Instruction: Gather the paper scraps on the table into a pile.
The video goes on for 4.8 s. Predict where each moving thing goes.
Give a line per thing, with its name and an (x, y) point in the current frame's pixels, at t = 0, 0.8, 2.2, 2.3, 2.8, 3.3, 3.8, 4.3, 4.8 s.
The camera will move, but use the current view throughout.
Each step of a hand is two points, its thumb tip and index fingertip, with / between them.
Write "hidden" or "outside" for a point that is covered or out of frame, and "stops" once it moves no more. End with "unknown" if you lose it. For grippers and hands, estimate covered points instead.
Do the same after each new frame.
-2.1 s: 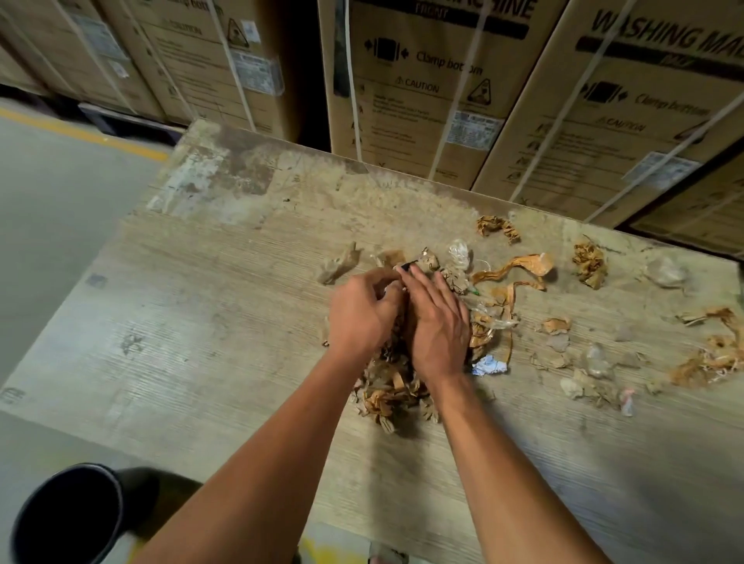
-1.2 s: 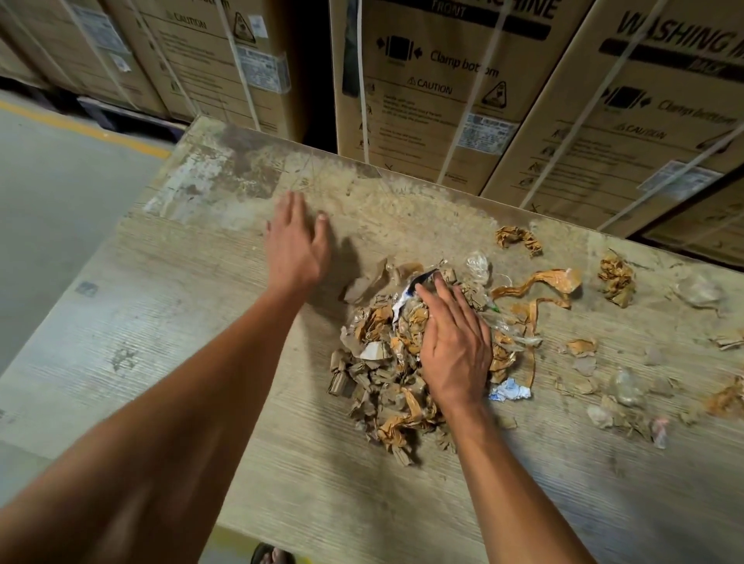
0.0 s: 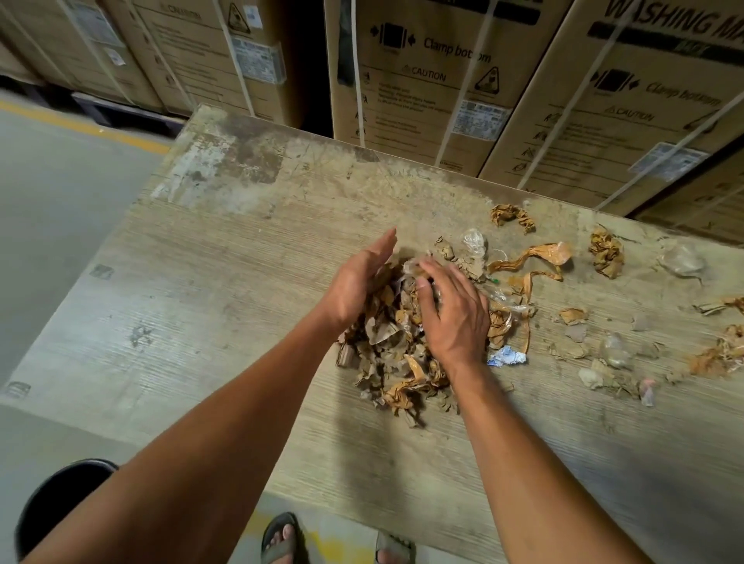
large pile of paper and plastic scraps: (403, 331) (420, 339) (421, 337) (420, 336) (410, 328) (425, 315) (425, 320) (428, 323) (434, 314)
blue and white paper scrap: (506, 357) (506, 357) hidden hidden hidden hidden (492, 353) (489, 365) (502, 365)
left hand: (379, 248)/(394, 232) (414, 276)/(416, 264) (414, 272)/(413, 279) (416, 272)/(415, 280) (381, 266)/(398, 243) (402, 317)/(378, 293) (349, 301)/(335, 276) (376, 370)/(349, 337) (391, 411)/(385, 391)
right hand: (421, 280)/(425, 261) (437, 276)/(427, 274) (449, 290)/(485, 275) (450, 289)/(472, 282) (451, 288)/(472, 288) (455, 288)/(474, 283) (528, 329)/(552, 297) (433, 417)/(517, 359) (458, 409)/(516, 380)

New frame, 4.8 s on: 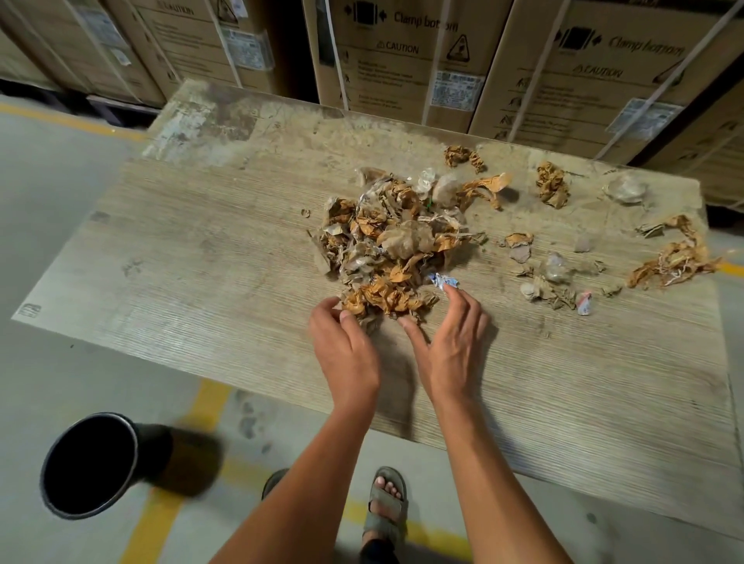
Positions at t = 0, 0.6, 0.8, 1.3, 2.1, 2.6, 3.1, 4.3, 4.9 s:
twisted brown paper scrap: (464, 157) (464, 157) (464, 157) (464, 157) (464, 157) (464, 157) (464, 157) hidden (507, 210)
crumpled brown paper ball: (551, 184) (551, 184) (551, 184) (551, 184) (551, 184) (551, 184) (551, 184) (551, 184) (550, 207)
shredded brown paper strips: (674, 258) (674, 258) (674, 258) (674, 258) (674, 258) (674, 258) (674, 258) (623, 248) (615, 240)
long brown paper strip: (486, 187) (486, 187) (486, 187) (486, 187) (486, 187) (486, 187) (486, 187) hidden (520, 225)
left hand: (338, 312)/(336, 299) (342, 297)/(356, 293) (302, 255)/(312, 250) (297, 187)/(304, 183) (405, 359)/(394, 332) (487, 360)/(469, 329) (557, 313)/(520, 281) (525, 158)/(478, 160) (510, 169)/(470, 179)
right hand: (404, 317)/(455, 290) (417, 301)/(442, 313) (405, 305)/(442, 313) (425, 298)/(448, 303) (449, 305)/(455, 308) (559, 334)/(546, 330) (636, 290)/(671, 279) (642, 220)/(660, 222) (638, 220)/(670, 218)

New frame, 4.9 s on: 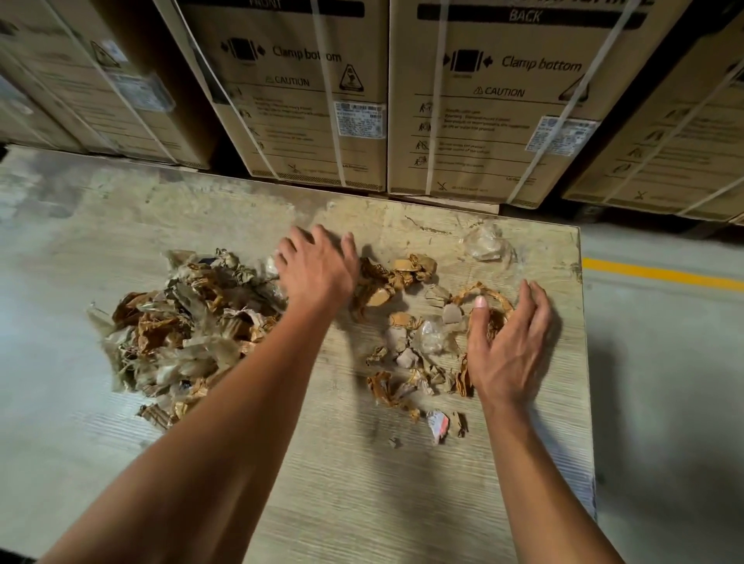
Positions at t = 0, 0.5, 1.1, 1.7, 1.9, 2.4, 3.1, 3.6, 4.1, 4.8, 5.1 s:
small bunch of mixed scraps: (424, 347) (433, 342) (430, 354) (431, 366) (425, 367) (431, 363) (430, 386) (426, 395) (429, 398) (437, 398) (438, 370)
crumpled brown paper ball: (413, 270) (416, 271) hidden hidden hidden (448, 286) hidden hidden hidden hidden hidden
clear plastic wad: (485, 241) (485, 241) (485, 241) (550, 281) hidden hidden hidden hidden (420, 323) (423, 323) (426, 321)
pink and white scrap: (438, 426) (438, 426) (438, 426) (438, 426) (438, 426) (438, 426) (457, 460) (456, 474) (455, 472) hidden hidden
left hand: (349, 236)/(316, 245) (401, 284)/(382, 274) (492, 273)/(497, 259) (526, 280)/(534, 274) (501, 289)/(513, 303) (418, 296)/(402, 267) (438, 315)/(440, 288) (386, 299)/(403, 294) (369, 350)/(360, 321) (482, 475)/(399, 368) (463, 409)/(398, 326)
right hand: (483, 296)/(531, 284) (485, 296)/(528, 285) (489, 296)/(541, 280) (505, 312)/(568, 292) (502, 304)/(544, 287) (488, 306)/(500, 277) (459, 324)/(454, 284) (426, 347)/(435, 305) (427, 343)/(436, 308) (427, 342)/(436, 309) (433, 345)/(436, 308)

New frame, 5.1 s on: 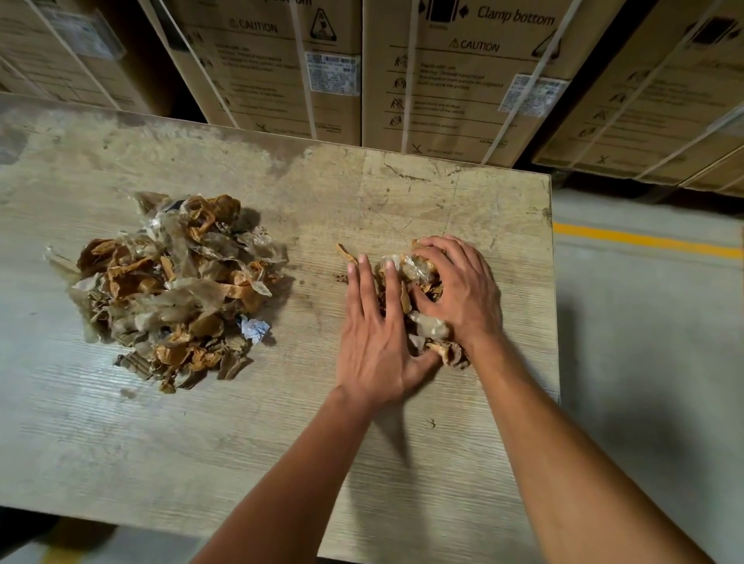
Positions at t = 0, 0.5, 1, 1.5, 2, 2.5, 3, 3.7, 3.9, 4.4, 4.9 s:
small bunch of mixed scraps: (418, 312) (415, 315) (407, 313) (414, 307) (428, 317) (438, 315) (443, 316) (439, 325) (438, 329) (443, 328) (418, 320)
left hand: (444, 341)/(381, 266) (449, 360)/(372, 273) (429, 337)/(363, 262) (407, 276)/(349, 246) (416, 254)/(406, 239) (434, 254)/(432, 227) (452, 261)/(446, 241) (454, 281)/(462, 259) (454, 283)/(459, 276) (452, 285)/(459, 283) (440, 280)/(453, 280)
right hand: (414, 286)/(416, 252) (414, 282)/(421, 246) (414, 282)/(423, 246) (413, 282)/(423, 239) (433, 269)/(421, 236) (449, 259)/(478, 218) (480, 234)/(500, 211) (474, 320)/(504, 281) (482, 359)/(504, 315) (456, 362)/(496, 348) (446, 287)/(469, 268)

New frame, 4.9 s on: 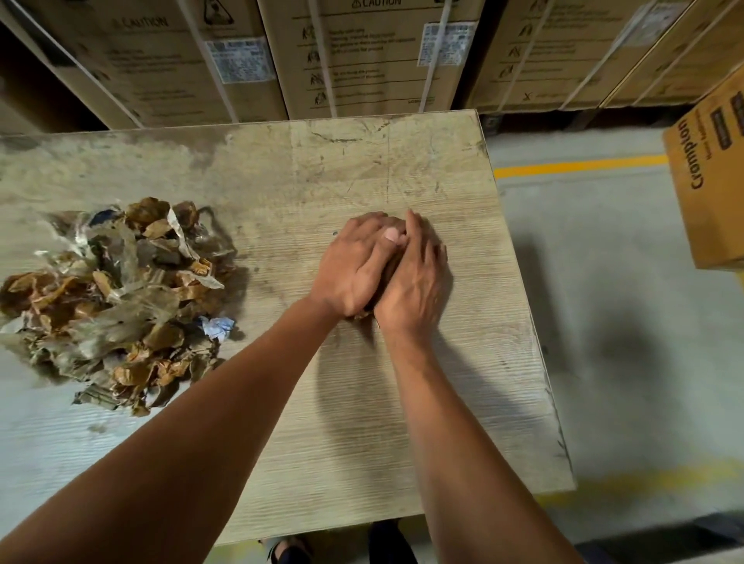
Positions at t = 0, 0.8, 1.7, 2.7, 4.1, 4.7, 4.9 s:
small bunch of mixed scraps: (381, 277) (368, 283) (384, 267) (392, 284) (403, 278) (337, 268) (345, 273)
left hand: (391, 229)/(406, 229) (399, 309)/(383, 236) (400, 287)/(398, 241) (389, 255)/(384, 228) (423, 245)/(407, 244) (325, 234)/(319, 266) (329, 239)/(322, 270)
right hand: (401, 237)/(419, 214) (374, 244)/(382, 211) (421, 237)/(445, 202) (407, 244)/(421, 202) (455, 261)/(464, 233) (383, 297)/(391, 255) (397, 307)/(391, 270)

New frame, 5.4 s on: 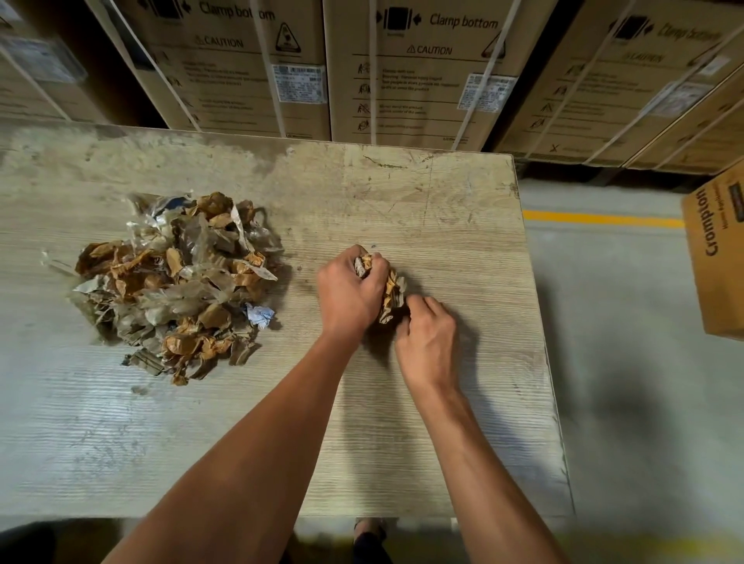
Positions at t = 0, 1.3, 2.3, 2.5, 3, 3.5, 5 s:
large pile of paper and plastic scraps: (177, 285) (177, 285) (177, 285) (176, 294) (193, 292) (175, 291) (220, 308)
small bunch of mixed scraps: (384, 287) (347, 285) (123, 209) (164, 222) (198, 204) (179, 197) (202, 204)
left hand: (375, 254)/(367, 280) (344, 261)/(338, 291) (106, 173)/(144, 179) (145, 203)/(166, 200) (178, 227)/(184, 209) (144, 224)/(142, 187) (185, 231)/(184, 225)
right hand: (411, 323)/(406, 313) (366, 282)/(353, 261) (128, 174)/(137, 173) (162, 205)/(178, 188) (195, 234)/(215, 197) (199, 242)/(217, 200) (221, 266)/(216, 196)

